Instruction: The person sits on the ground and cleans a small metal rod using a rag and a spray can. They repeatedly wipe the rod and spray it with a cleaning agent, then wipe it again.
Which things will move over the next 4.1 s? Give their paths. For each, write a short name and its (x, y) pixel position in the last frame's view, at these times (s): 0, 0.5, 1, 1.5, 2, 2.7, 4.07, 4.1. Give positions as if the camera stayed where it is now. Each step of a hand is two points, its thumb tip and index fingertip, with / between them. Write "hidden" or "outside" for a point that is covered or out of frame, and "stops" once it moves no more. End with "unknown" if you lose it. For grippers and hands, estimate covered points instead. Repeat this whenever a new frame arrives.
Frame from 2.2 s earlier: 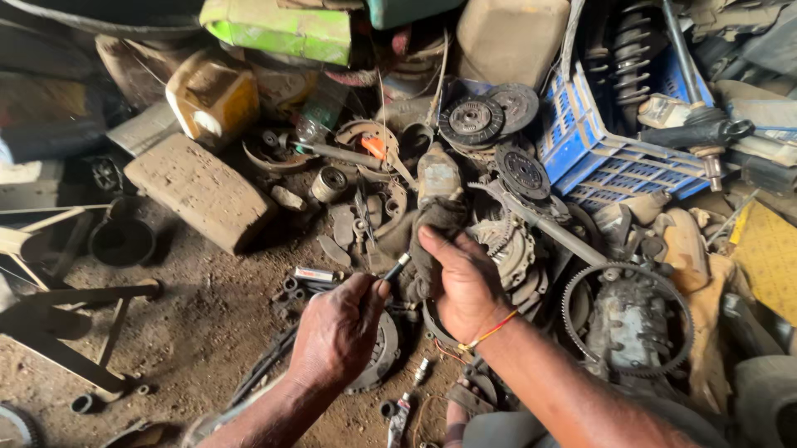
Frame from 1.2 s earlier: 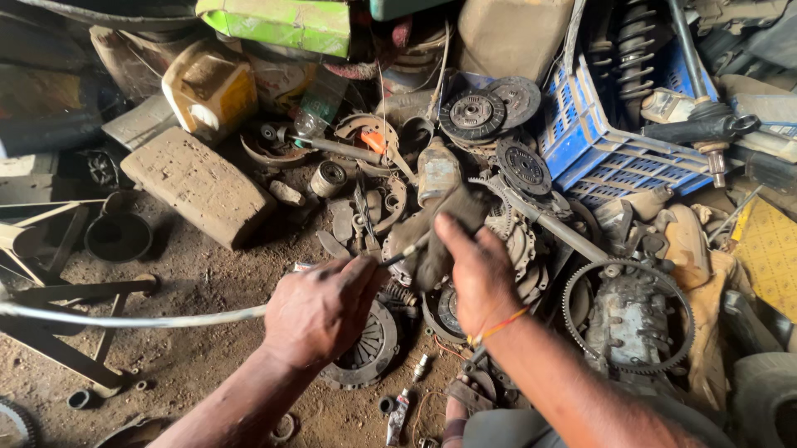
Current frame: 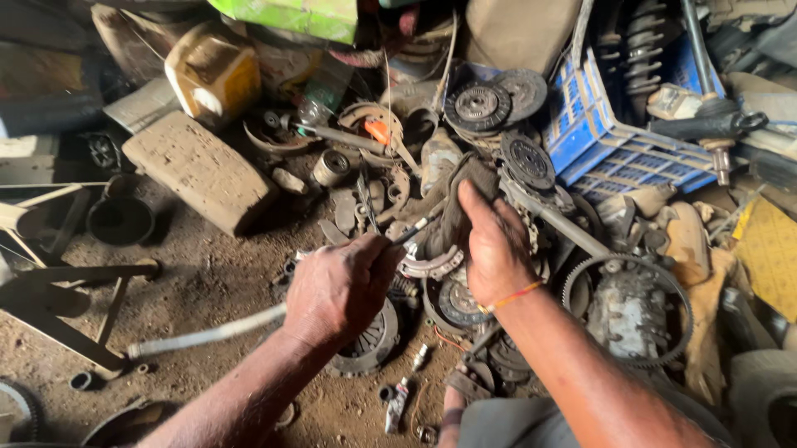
grey cable with metal rod end: (411, 231) (377, 191) (415, 207) (419, 204) (420, 210) (386, 186) (415, 201) (414, 203)
dirty dark rag: (451, 212) (428, 241) (444, 242) (446, 247) (449, 253) (434, 275) stops
left hand: (395, 253)/(381, 273) (363, 218)/(371, 222) (385, 235)/(383, 239) (391, 238)/(391, 242) (395, 237)/(392, 241) (370, 220)/(371, 224) (388, 230)/(386, 227) (389, 231)/(387, 228)
right hand: (469, 188)/(455, 185) (439, 240)/(425, 204) (453, 208)/(435, 181) (456, 210)/(445, 187) (447, 206)/(447, 203) (435, 234)/(415, 191) stops

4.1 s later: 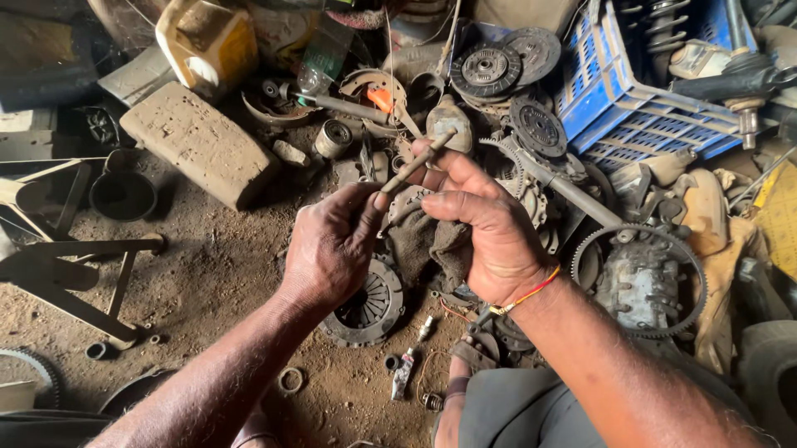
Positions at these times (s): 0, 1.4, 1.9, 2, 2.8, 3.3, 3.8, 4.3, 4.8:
grey cable with metal rod end: (411, 167) (391, 222) (403, 230) (398, 220) (407, 219) (407, 214) (409, 218) (410, 220) (405, 224)
dirty dark rag: (430, 243) (448, 225) (456, 271) (454, 259) hidden hidden hidden hidden hidden
left hand: (385, 197)/(384, 195) (361, 227)/(354, 238) (387, 235)/(382, 244) (378, 226)/(373, 239) (423, 237)/(405, 205) (416, 249)/(397, 217) (410, 235)/(402, 220) (409, 239)/(405, 220) (412, 252)/(403, 222)
right hand: (432, 202)/(412, 149) (418, 237)/(422, 225) (421, 220)/(434, 249) (423, 219)/(430, 232) (422, 205)/(439, 228) (421, 214)/(440, 227) (418, 217)/(434, 236) (417, 216)/(436, 235) (420, 215)/(455, 242)

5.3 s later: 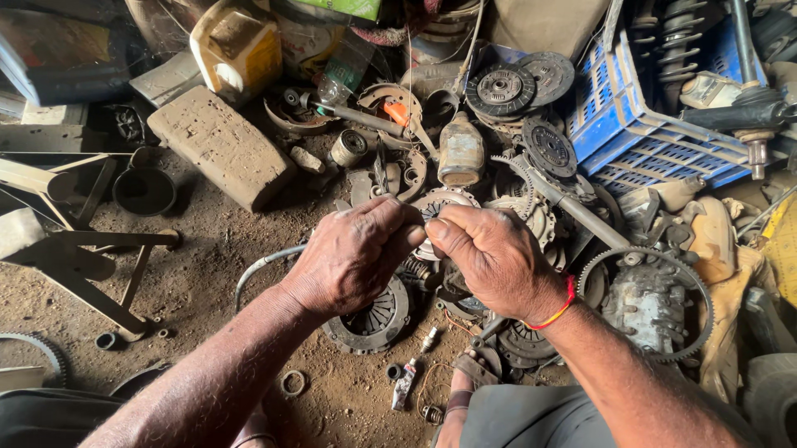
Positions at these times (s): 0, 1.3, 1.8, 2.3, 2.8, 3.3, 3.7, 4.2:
grey cable with metal rod end: (423, 227) (419, 226) (420, 228) (421, 230) (416, 233) (412, 207) (424, 200) (423, 191)
dirty dark rag: hidden hidden hidden hidden hidden (446, 245) (382, 303) (382, 303)
left hand: (418, 236)/(411, 227) (421, 251)/(414, 224) (420, 249)/(414, 224) (415, 240)/(408, 230) (419, 251)/(412, 225) (386, 223)/(378, 230) (391, 213)/(391, 233) (410, 202)/(420, 226)
right hand: (431, 223)/(440, 246) (431, 226)/(454, 246) (431, 225)/(453, 242) (430, 230)/(443, 246) (427, 226)/(450, 245) (420, 240)/(419, 240) (430, 208)/(410, 190) (440, 188)/(427, 172)

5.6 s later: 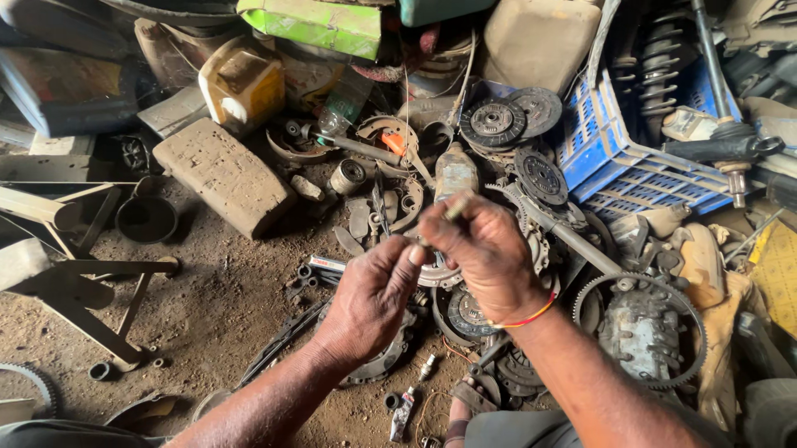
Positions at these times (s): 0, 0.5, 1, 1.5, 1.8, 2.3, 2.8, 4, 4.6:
right hand: (432, 225)/(432, 226) (444, 226)/(430, 209) (444, 224)/(433, 219) (433, 221)/(436, 226) (452, 219)/(430, 192) (447, 226)/(450, 234) (450, 231)/(438, 223) (457, 225)/(441, 222) (429, 220)/(439, 222)

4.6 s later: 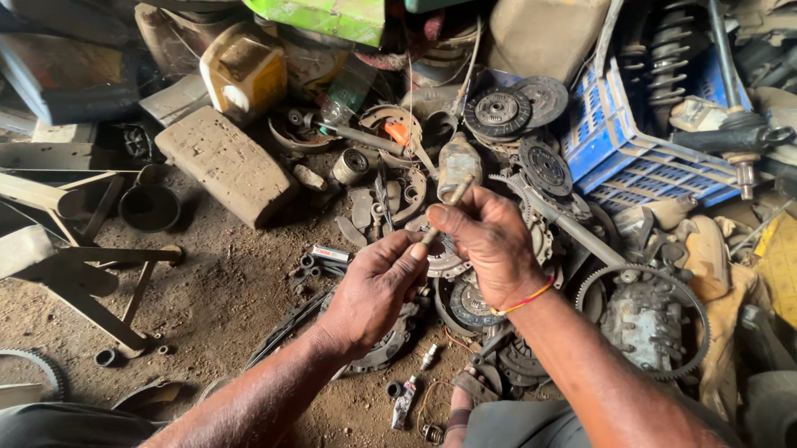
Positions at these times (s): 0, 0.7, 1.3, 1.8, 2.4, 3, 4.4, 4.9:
grey cable with metal rod end: (446, 212) (449, 213) (448, 213) (433, 195) (445, 213) stops
left hand: (423, 246)/(436, 258) (423, 246)/(432, 263) (423, 245)/(435, 258) (411, 232)/(420, 251) (425, 243)/(435, 258) (426, 246)/(432, 264) (428, 243)/(438, 262) (433, 254)/(447, 261)
right hand: (432, 207)/(442, 210) (445, 216)/(446, 211) (439, 212)/(440, 214) (447, 211)/(438, 196) (454, 213)/(438, 211) (434, 212)/(440, 213) (452, 210)/(438, 206) (435, 215)/(444, 219)

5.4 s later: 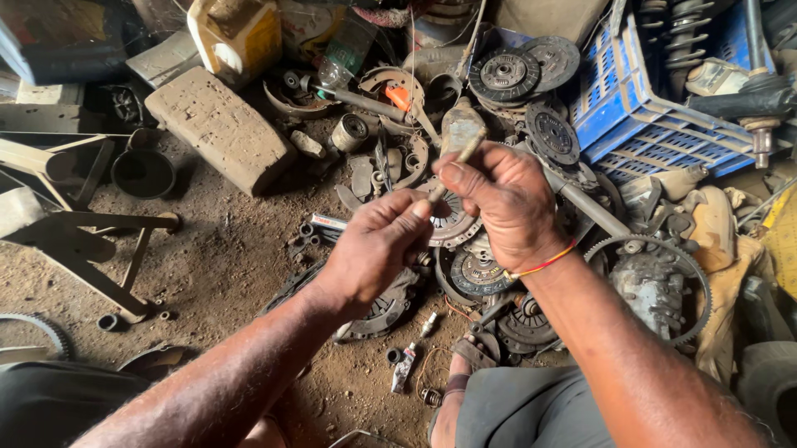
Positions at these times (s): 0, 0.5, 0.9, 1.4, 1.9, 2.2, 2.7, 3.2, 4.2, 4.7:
grey cable with metal rod end: (452, 173) (451, 166) (457, 167) (453, 161) (450, 160) (450, 163) (456, 168) (451, 162) (454, 165) (431, 157)
left hand: (428, 203)/(444, 218) (421, 200)/(434, 218) (427, 208)/(441, 221) (425, 203)/(441, 216) (424, 203)/(442, 211) (424, 203)/(442, 212) (427, 208)/(446, 212) (425, 204)/(446, 203) (423, 203)/(437, 220) (414, 194)/(427, 200)
right hand: (449, 171)/(445, 168) (454, 172)/(435, 170) (441, 169)/(440, 170) (445, 181)/(435, 169) (452, 178)/(442, 166) (441, 172)/(439, 172) (434, 177)/(439, 181) (437, 173)/(437, 169) (454, 172)/(444, 169) (424, 186)/(422, 197)

